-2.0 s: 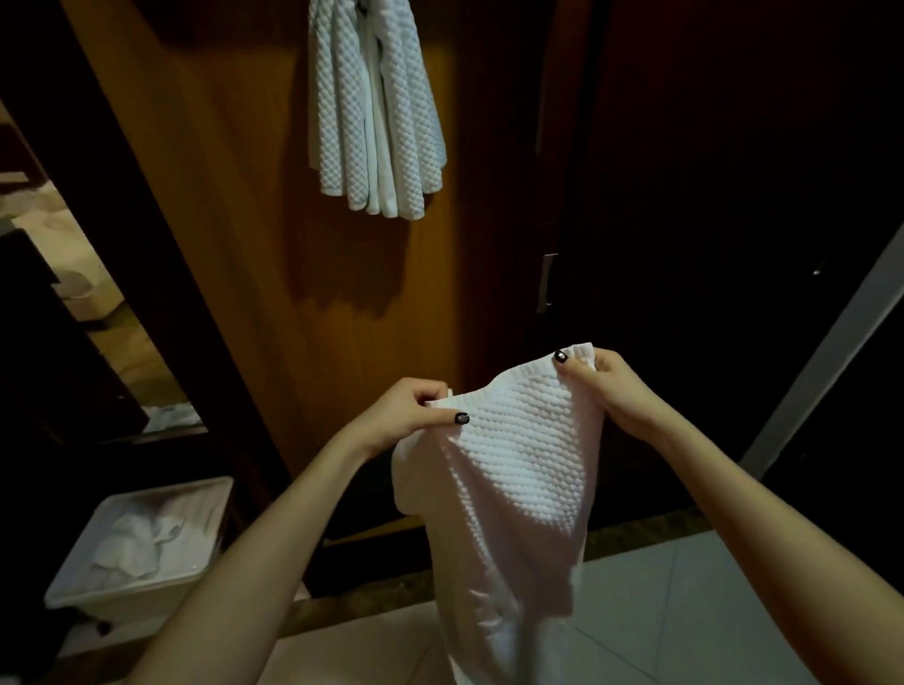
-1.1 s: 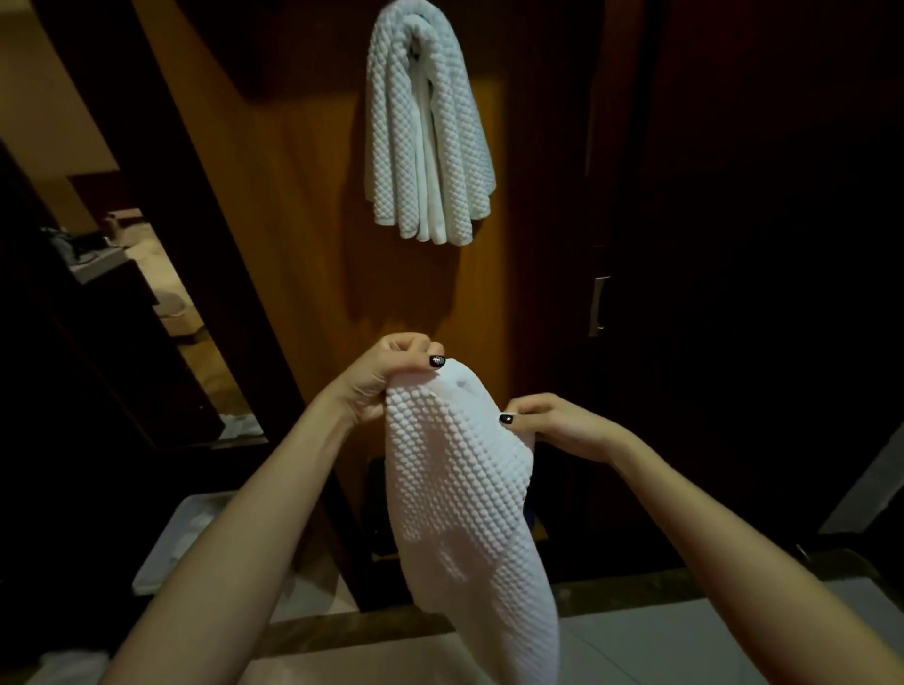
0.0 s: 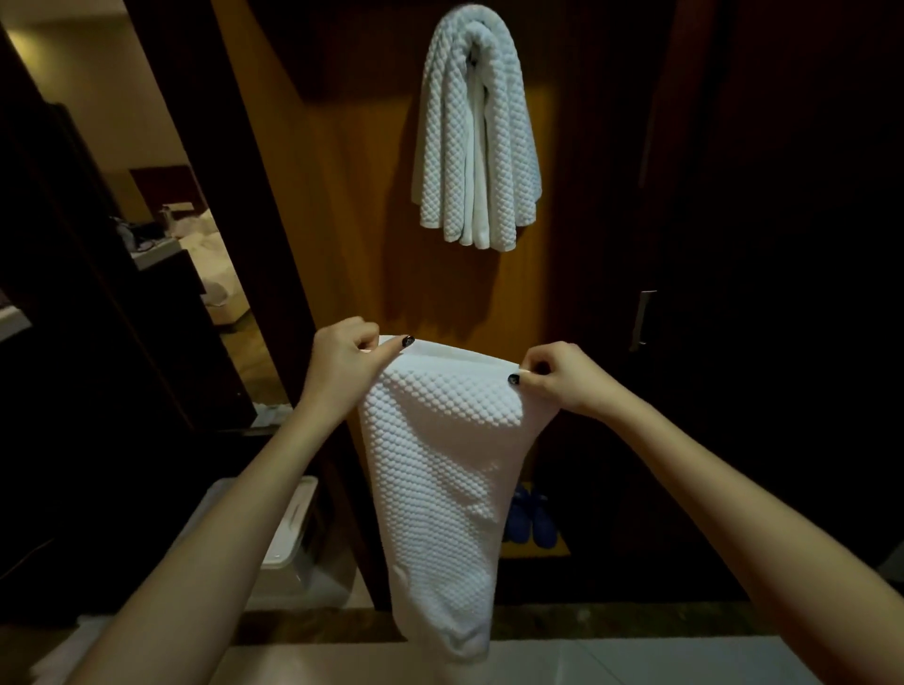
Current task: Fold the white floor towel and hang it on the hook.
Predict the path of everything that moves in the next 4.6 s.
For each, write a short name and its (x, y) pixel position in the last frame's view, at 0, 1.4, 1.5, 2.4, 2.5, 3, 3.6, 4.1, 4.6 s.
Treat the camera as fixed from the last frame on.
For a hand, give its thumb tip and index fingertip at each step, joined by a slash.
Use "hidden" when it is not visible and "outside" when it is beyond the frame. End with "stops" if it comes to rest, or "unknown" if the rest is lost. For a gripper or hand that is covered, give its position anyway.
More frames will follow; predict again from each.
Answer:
white textured floor towel: (445, 480) (516, 518) (513, 511) (482, 490) (491, 488) (489, 466) (513, 466) (517, 485) (479, 480)
left hand: (405, 339)/(361, 360) (512, 390)/(496, 398) (517, 384)/(502, 393) (433, 425)/(410, 422) (438, 414)/(414, 412) (462, 361)/(476, 333) (483, 358)/(474, 368) (498, 356)/(496, 358) (482, 360)/(457, 362)
right hand: (509, 373)/(523, 385) (529, 380)/(540, 383) (543, 380)/(553, 385) (510, 374)/(521, 378) (519, 367)/(532, 372) (560, 339)/(556, 331) (552, 339)/(551, 341) (570, 347)/(571, 351) (519, 361)/(523, 365)

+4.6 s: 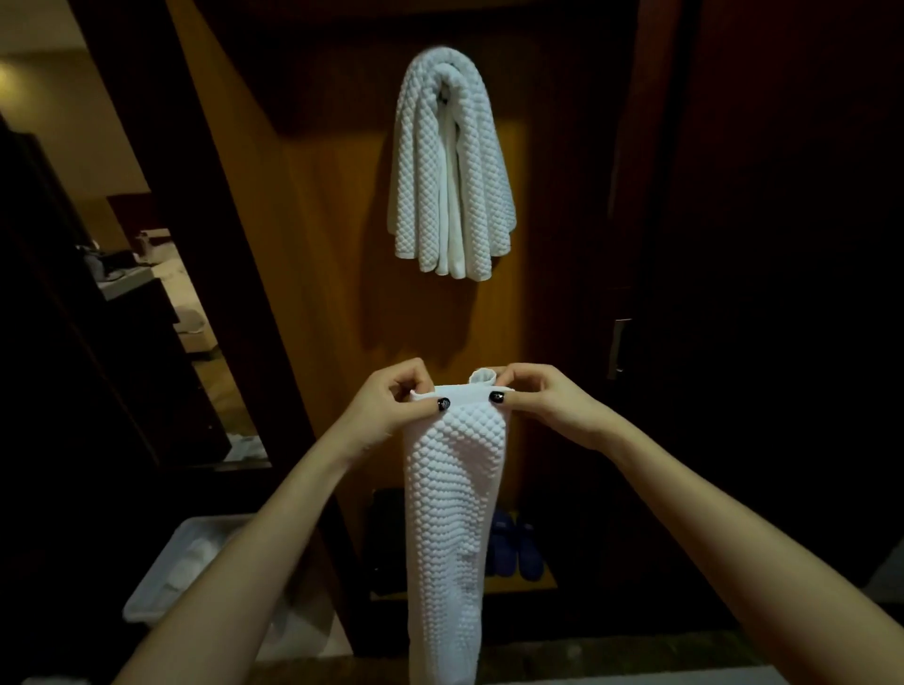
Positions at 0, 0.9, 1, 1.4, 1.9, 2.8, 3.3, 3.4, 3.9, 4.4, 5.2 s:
white textured floor towel: (449, 530) (473, 470) (473, 452) (469, 399) (452, 387) (432, 366) (417, 400) (423, 404) (464, 458) (451, 450) (442, 457)
left hand: (450, 401)/(425, 404) (438, 352)/(421, 336) (448, 350)/(433, 342) (447, 256)/(450, 244) (420, 213)/(420, 204) (380, 181)/(376, 187) (354, 215)/(359, 210) (354, 224)/(359, 219) (423, 375)/(431, 371) (423, 357)/(434, 350) (417, 350)/(420, 342)
right hand: (490, 399)/(494, 403) (474, 297)/(480, 299) (477, 270)/(486, 270) (509, 222)/(521, 218) (485, 328)/(492, 346) (466, 321)/(465, 331) (434, 343)/(455, 353) (435, 347)/(456, 355) (457, 341)/(469, 352) (481, 341)/(470, 335) (484, 370)/(481, 368)

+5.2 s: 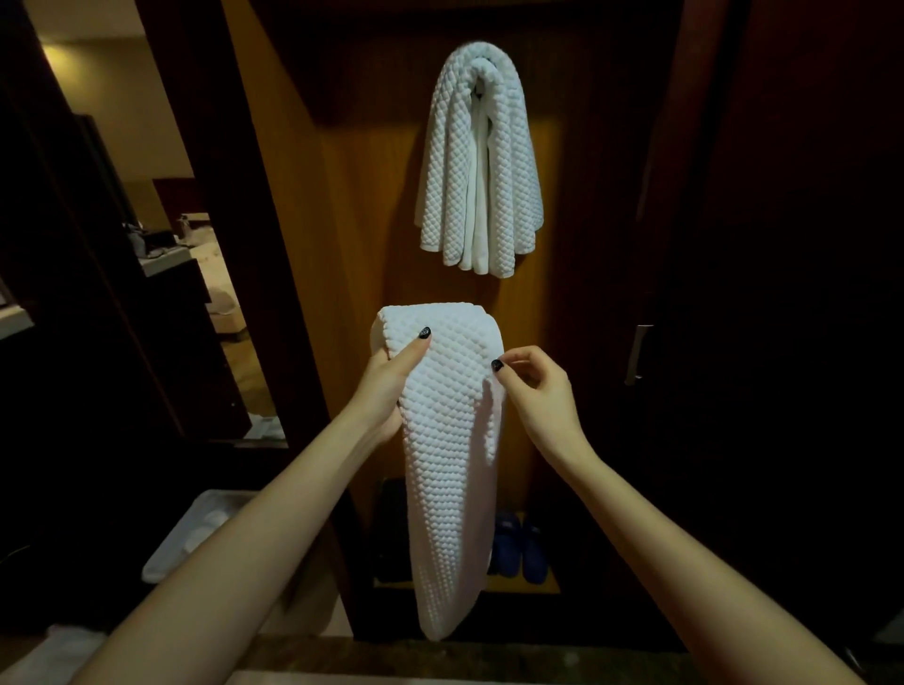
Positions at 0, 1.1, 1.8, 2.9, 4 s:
white textured floor towel: (449, 445) (454, 438) (454, 436) (428, 399) (462, 452)
left hand: (432, 338)/(436, 331) (431, 337)/(429, 328) (415, 311)/(425, 313) (403, 298)/(411, 288) (436, 374)/(444, 366)
right hand: (497, 362)/(494, 360) (487, 353)/(501, 359) (484, 344)/(476, 378) (462, 377)/(458, 380) (472, 366)/(467, 381)

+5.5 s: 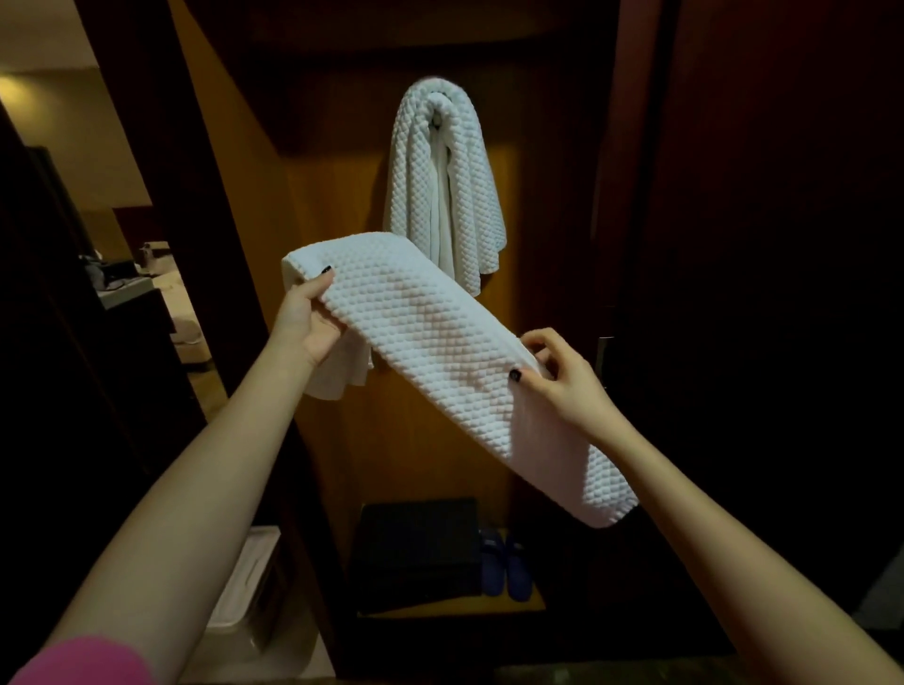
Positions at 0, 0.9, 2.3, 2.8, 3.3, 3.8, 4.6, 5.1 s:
white textured floor towel: (445, 346) (454, 279) (423, 65) (428, 73) (430, 59) (433, 68) stops
left hand: (341, 281)/(337, 271) (368, 221)/(376, 217) (362, 84)/(351, 88) (374, 124)/(380, 119) (407, 68)/(411, 57) (400, 139)/(392, 116) (398, 203)/(396, 193) (408, 240)/(391, 218)
right hand: (513, 369)/(511, 343) (498, 257)/(506, 286) (476, 58)/(473, 63) (476, 74)/(477, 86) (449, 61)/(440, 52) (468, 108)/(469, 90) (487, 206)/(485, 204) (479, 235)/(490, 229)

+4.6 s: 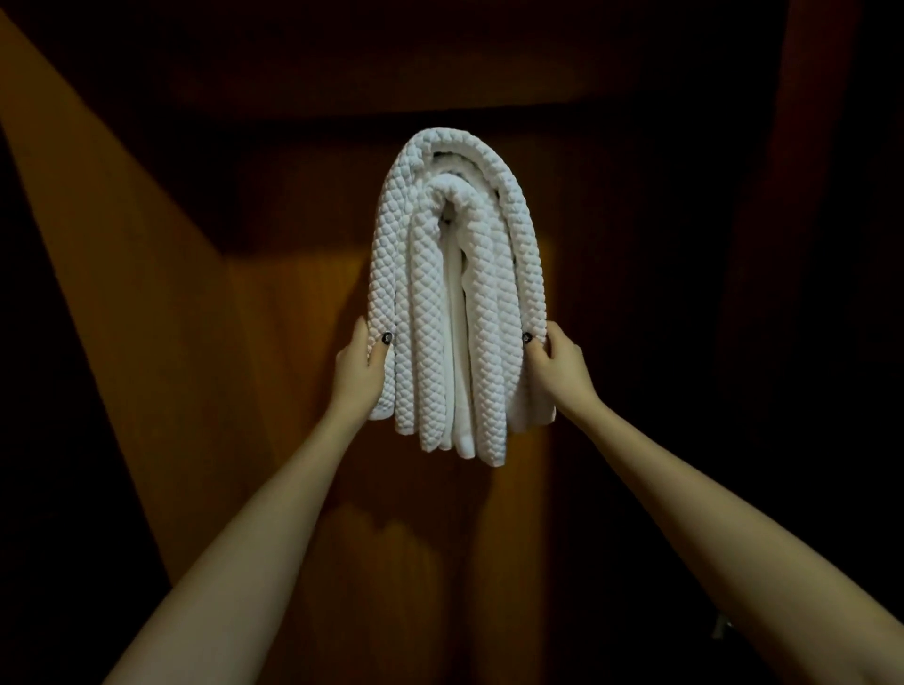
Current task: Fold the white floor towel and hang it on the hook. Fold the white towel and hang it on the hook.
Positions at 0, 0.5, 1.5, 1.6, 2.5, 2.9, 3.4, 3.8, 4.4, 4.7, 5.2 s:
left hand: (387, 336)/(384, 318) (402, 399)/(376, 360) outside outside outside outside outside outside outside outside outside
right hand: (529, 336)/(522, 331) (524, 396)/(537, 378) outside outside outside outside outside outside outside outside outside

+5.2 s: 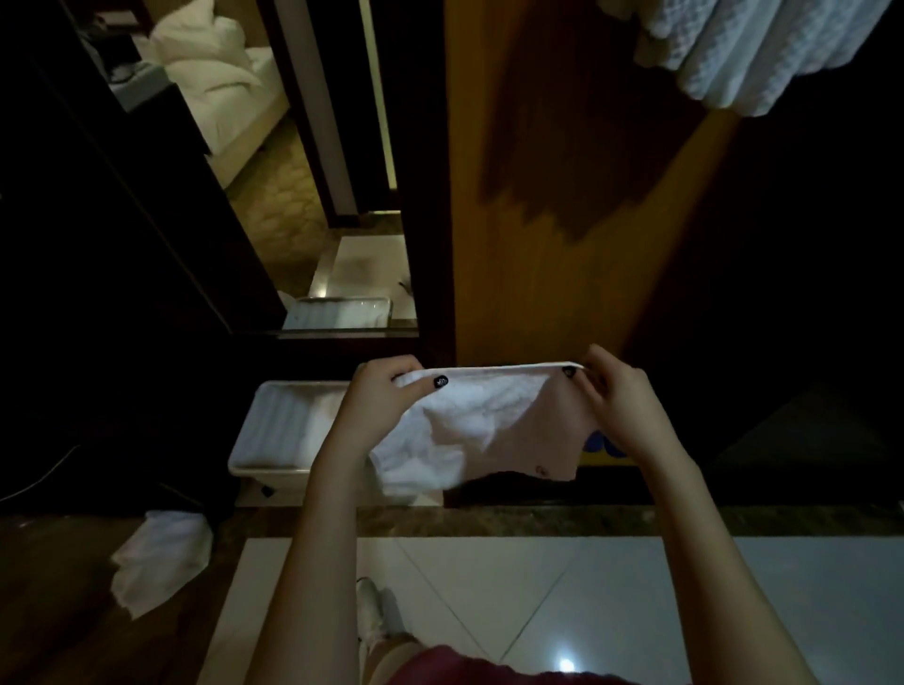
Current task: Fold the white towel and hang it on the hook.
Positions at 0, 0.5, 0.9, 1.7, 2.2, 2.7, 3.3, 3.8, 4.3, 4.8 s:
small smooth white towel: (480, 424) (561, 451) (593, 407) (674, 493) (711, 497) (683, 519) (674, 425) (677, 385) (698, 392) (647, 350)
left hand: (440, 378)/(423, 394) (552, 386)/(545, 397) (590, 354)/(592, 348) (651, 369)/(651, 362) (720, 379)/(727, 368) (691, 359)/(691, 356) (632, 359)/(606, 363) (612, 320)/(591, 319) (675, 280)/(670, 288) (706, 247)/(677, 229)
right hand: (574, 369)/(587, 385) (612, 390)/(601, 394) (631, 394)/(620, 370) (676, 365)/(681, 361) (754, 379)/(756, 369) (731, 386)/(741, 377) (737, 306)/(750, 315) (770, 256)/(772, 253) (753, 262)/(763, 254) (738, 234)/(755, 213)

